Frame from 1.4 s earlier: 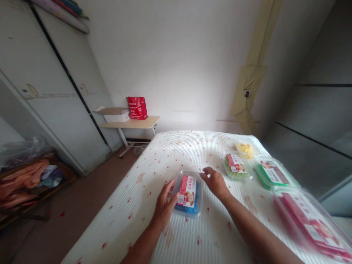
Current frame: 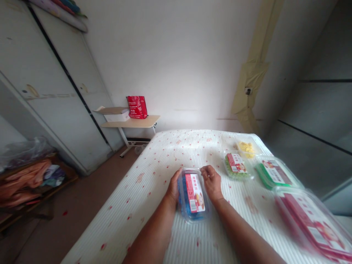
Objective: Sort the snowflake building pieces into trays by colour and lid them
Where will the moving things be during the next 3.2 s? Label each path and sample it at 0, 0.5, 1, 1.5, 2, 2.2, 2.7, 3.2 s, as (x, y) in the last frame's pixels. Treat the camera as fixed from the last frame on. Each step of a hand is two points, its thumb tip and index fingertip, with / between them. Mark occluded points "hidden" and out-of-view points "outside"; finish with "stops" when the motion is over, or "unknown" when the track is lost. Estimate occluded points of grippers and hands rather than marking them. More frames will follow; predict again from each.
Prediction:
clear plastic tray: (193, 197) (188, 192) (185, 184) (192, 182) (191, 179) (184, 177) (175, 181) (176, 183)
clear lid with red and white label: (195, 193) (209, 187) (212, 192) (221, 191) (226, 193) stops
bunch of blue snowflake pieces: (191, 197) (187, 194) (182, 189) (196, 186) (202, 196) stops
left hand: (183, 169)/(189, 174) (178, 169)/(186, 169) (178, 160)/(183, 166) (194, 155)/(195, 162) (192, 152)/(192, 158) (183, 151)/(185, 159) (163, 161)/(172, 163) (174, 169)/(172, 167)
right hand: (203, 169)/(203, 174) (214, 165)/(216, 169) (209, 171)/(211, 175) (213, 168)/(211, 174) stops

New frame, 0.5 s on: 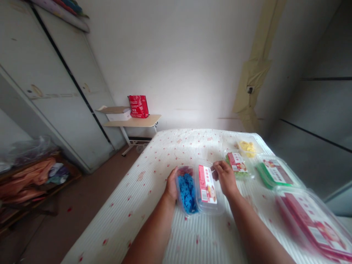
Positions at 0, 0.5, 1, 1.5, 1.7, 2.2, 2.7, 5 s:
clear plastic tray: (188, 191) (185, 183) (192, 181) (191, 177) (184, 176) (175, 180) (176, 182) (177, 185)
clear lid with red and white label: (208, 186) (211, 191) (220, 189) (224, 191) (223, 190) (223, 190) (222, 191) hidden
bunch of blue snowflake pieces: (188, 193) (182, 187) (196, 185) (202, 195) stops
left hand: (178, 167)/(186, 168) (178, 159)/(184, 165) (194, 154)/(196, 161) (192, 151)/(193, 157) (183, 150)/(186, 157) (164, 160)/(172, 161) (174, 167)/(173, 165) (186, 165)/(182, 166)
right hand: (214, 163)/(216, 168) (209, 170)/(211, 173) (213, 167)/(211, 173) stops

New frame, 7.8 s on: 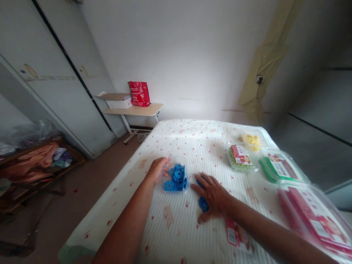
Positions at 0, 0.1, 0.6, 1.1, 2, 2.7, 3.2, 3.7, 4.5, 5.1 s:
clear plastic tray: (174, 176) (176, 176) (181, 180) (187, 182) (199, 186) (211, 194) (212, 194) (212, 193) (214, 197) (248, 205)
clear lid with red and white label: (238, 231) (238, 231) (238, 231) (238, 231) (239, 224) (215, 193) (212, 190) (213, 190) (217, 193) (253, 201)
bunch of blue snowflake pieces: (177, 179) (177, 179) (182, 182) (188, 184) (198, 187) (210, 197) (211, 197) (210, 196) (213, 200) (247, 209)
left hand: (168, 159)/(170, 159) (170, 159)/(172, 160) (173, 161)/(176, 161) (180, 162)/(183, 162) (191, 164)/(193, 166) (199, 169)/(202, 173) (201, 176)/(197, 165) (201, 175)/(197, 164) (203, 177)/(199, 166) (233, 181)/(227, 171)
right hand: (202, 220)/(192, 186) (199, 211)/(193, 189) (212, 184)/(206, 182) (211, 179)/(207, 173) (262, 206)/(251, 200) (221, 166)/(214, 166) (219, 171)/(218, 169) (219, 172)/(219, 176) (226, 190)/(226, 192) (267, 199)/(263, 195)

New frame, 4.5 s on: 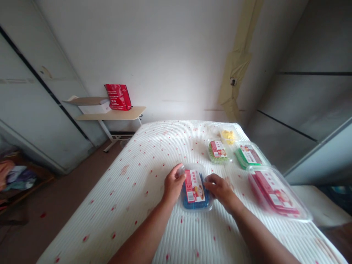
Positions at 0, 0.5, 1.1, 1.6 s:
clear plastic tray: (196, 191) (225, 192) (231, 190) (212, 192)
clear lid with red and white label: (195, 186) (226, 188) (231, 186) (211, 189)
bunch of blue snowflake pieces: (195, 194) (224, 196) (230, 194) (212, 195)
left hand: (185, 174)/(182, 164) (212, 174)/(207, 165) (212, 176)/(207, 169) (195, 190)/(199, 180)
right hand: (205, 183)/(206, 185) (239, 185)/(236, 182) (241, 184)/(242, 184) (227, 191)/(223, 184)

